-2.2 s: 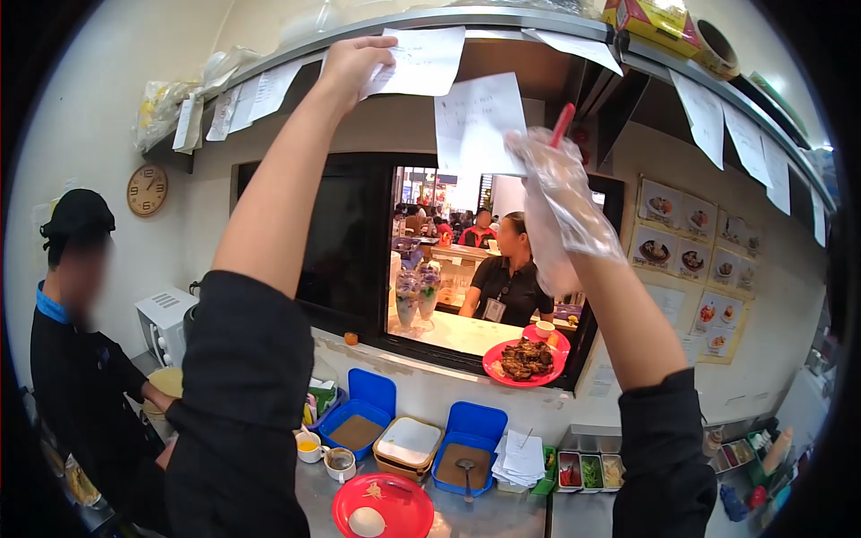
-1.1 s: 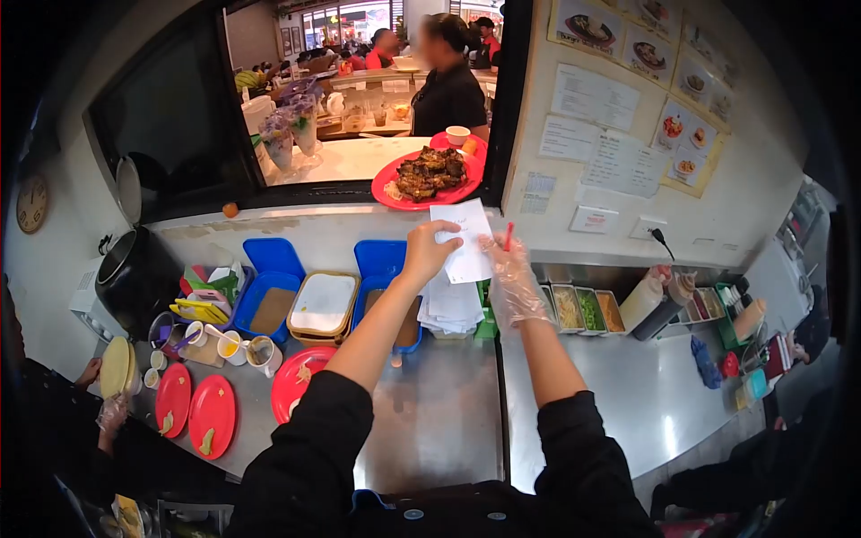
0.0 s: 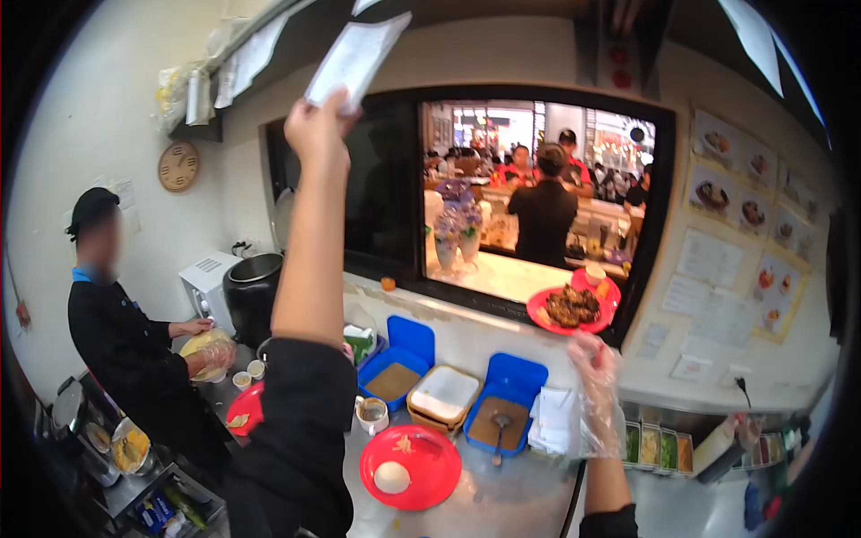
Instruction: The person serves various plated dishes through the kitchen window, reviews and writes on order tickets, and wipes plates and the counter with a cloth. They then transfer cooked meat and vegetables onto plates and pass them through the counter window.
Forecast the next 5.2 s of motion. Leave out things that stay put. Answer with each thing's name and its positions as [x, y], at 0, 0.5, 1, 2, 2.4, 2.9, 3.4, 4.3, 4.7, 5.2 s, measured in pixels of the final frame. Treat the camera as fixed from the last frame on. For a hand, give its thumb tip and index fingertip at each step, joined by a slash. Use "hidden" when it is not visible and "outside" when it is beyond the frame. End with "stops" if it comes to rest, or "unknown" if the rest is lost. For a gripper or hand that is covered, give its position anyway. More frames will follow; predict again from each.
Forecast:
white paper order ticket: [355, 61] [547, 413] [558, 414] stops
left hand: [343, 89]/[330, 88] [532, 419]/[540, 406] [551, 417]/[552, 402] outside/[563, 528] outside outside unknown
right hand: [570, 350]/[582, 333] [554, 416]/[551, 409] [570, 410]/[574, 416] outside unknown

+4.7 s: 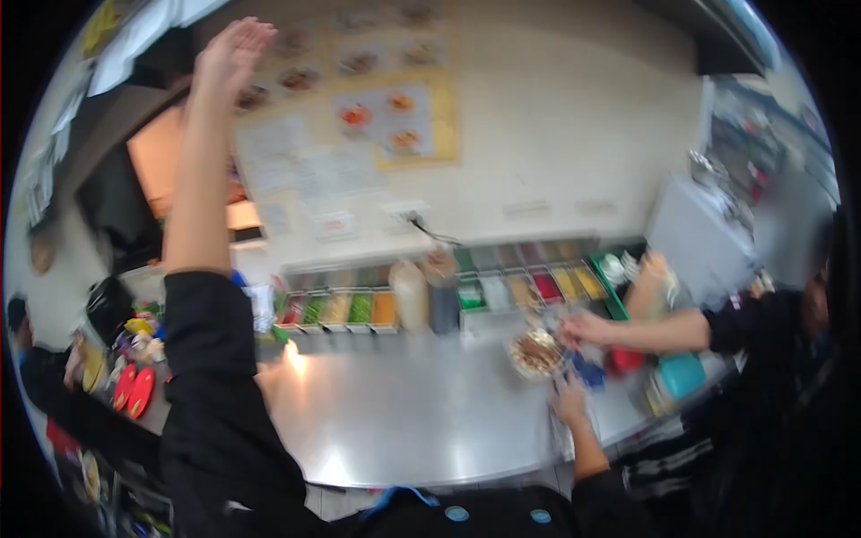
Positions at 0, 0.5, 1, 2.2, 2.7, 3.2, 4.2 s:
glass bowl of ice cream with wafer sticks: [537, 352] [450, 373] [408, 390] [237, 205] stops
left hand: [244, 24]/[256, 23] [432, 343]/[435, 343] [367, 380]/[371, 383] [222, 191]/[221, 203] [90, 171]/[96, 166] unknown
right hand: [554, 392]/[557, 375] [556, 410]/[555, 399] [514, 438]/[516, 424] [428, 478]/[445, 468] [313, 429]/[322, 423] unknown

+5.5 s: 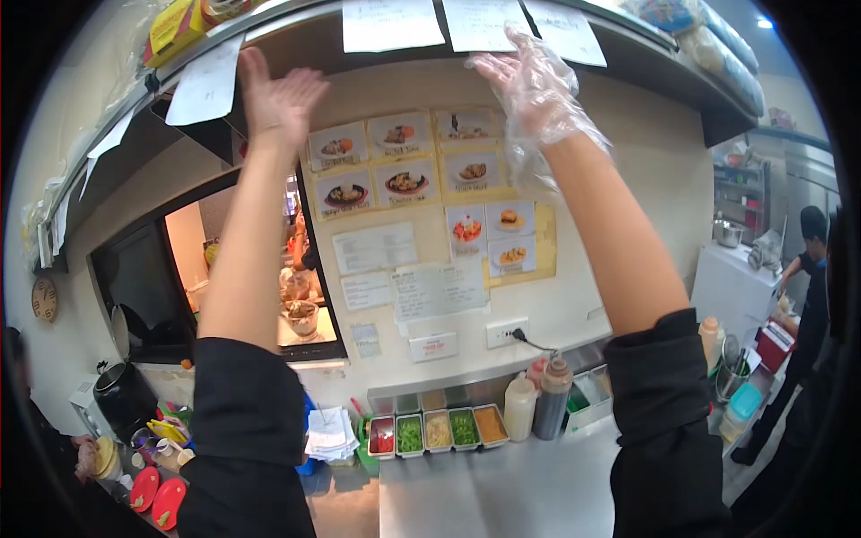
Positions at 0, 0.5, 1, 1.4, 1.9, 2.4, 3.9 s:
white paper order ticket: [206, 83] [245, 52] [286, 46] [286, 46] hidden hidden hidden
left hand: [244, 57]/[278, 80] [256, 62]/[250, 54] [237, 67]/[250, 107] outside unknown
right hand: [513, 34]/[507, 41] [566, 195]/[546, 195] [612, 295]/[601, 287] [482, 476]/[475, 473] unknown

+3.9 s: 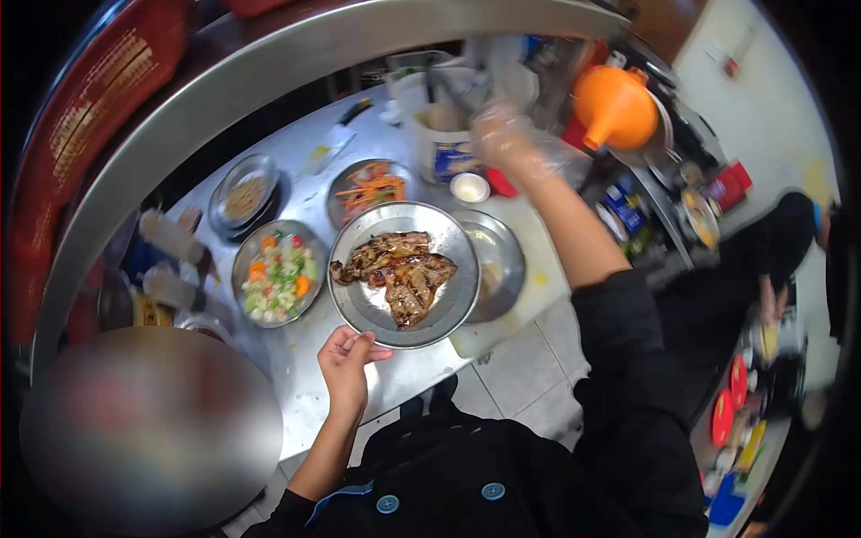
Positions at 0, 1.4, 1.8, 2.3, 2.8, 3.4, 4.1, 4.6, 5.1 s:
round metal plate: [404, 274] [673, 502] [656, 522] [633, 535] stops
piece of grilled meat: [400, 274] [674, 493] [680, 520] outside outside [716, 516] [691, 519] hidden hidden
metal tongs: [460, 97] [666, 529] outside outside outside outside outside outside outside
round red plate with rice: [680, 506] [680, 506] [680, 506] [680, 506] [683, 498] [702, 505] [704, 515] hidden hidden
left hand: [367, 332]/[365, 342] [676, 488]/[672, 488] [670, 501]/[665, 502] [655, 514]/[650, 514] [691, 478]/[691, 472] [720, 473]/[720, 470] [727, 480]/[727, 479] unknown
right hand: [473, 135]/[491, 129] outside outside outside outside outside outside outside outside

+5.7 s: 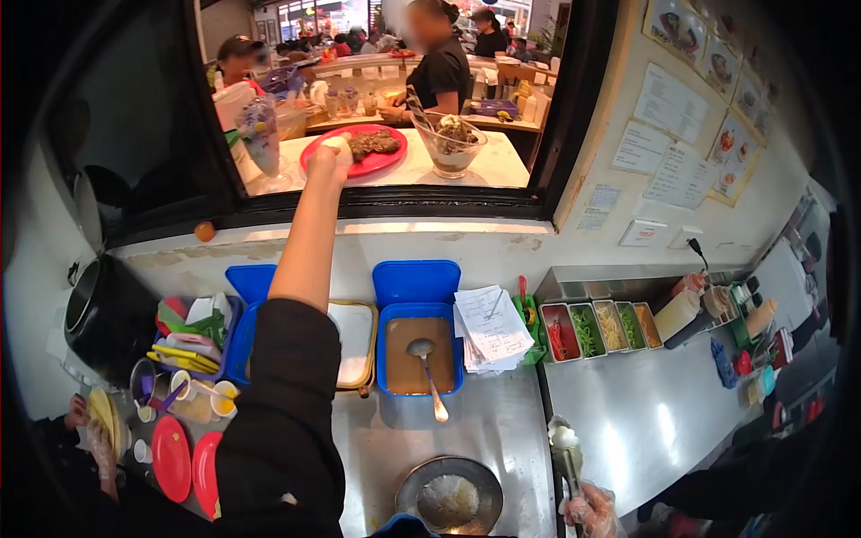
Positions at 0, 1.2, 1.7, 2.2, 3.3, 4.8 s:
round metal plate: [448, 499] outside hidden hidden hidden hidden
right hand: [572, 503]/[569, 488] outside unknown

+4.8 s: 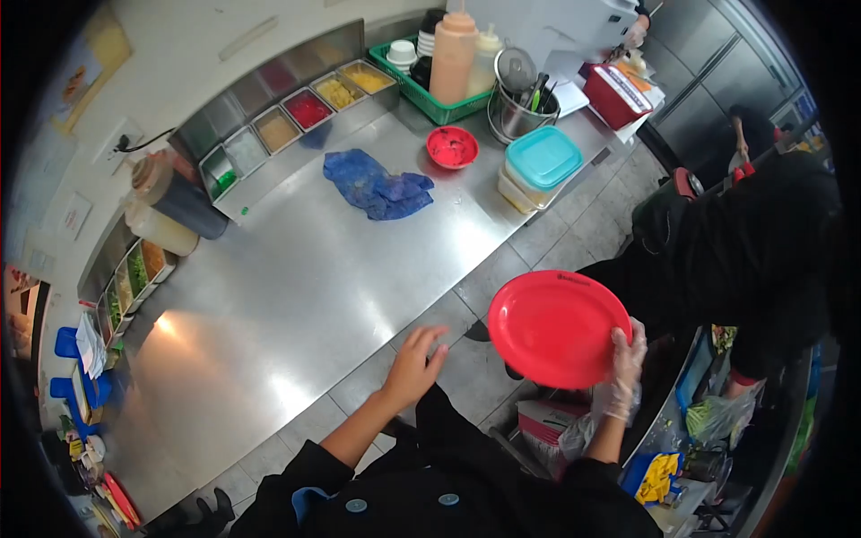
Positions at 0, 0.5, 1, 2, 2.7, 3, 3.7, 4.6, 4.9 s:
oval red plate: [560, 330] [383, 171] outside outside [253, 57] outside outside outside outside
gray wiping cloth: outside outside outside [503, 12] hidden hidden hidden hidden hidden
left hand: [443, 348]/[442, 335] [254, 171]/[281, 165] outside outside [129, 217]/[145, 189] outside outside outside outside
right hand: [612, 326]/[618, 317] [557, 7]/outside outside outside outside [181, 533]/[141, 475] outside unknown

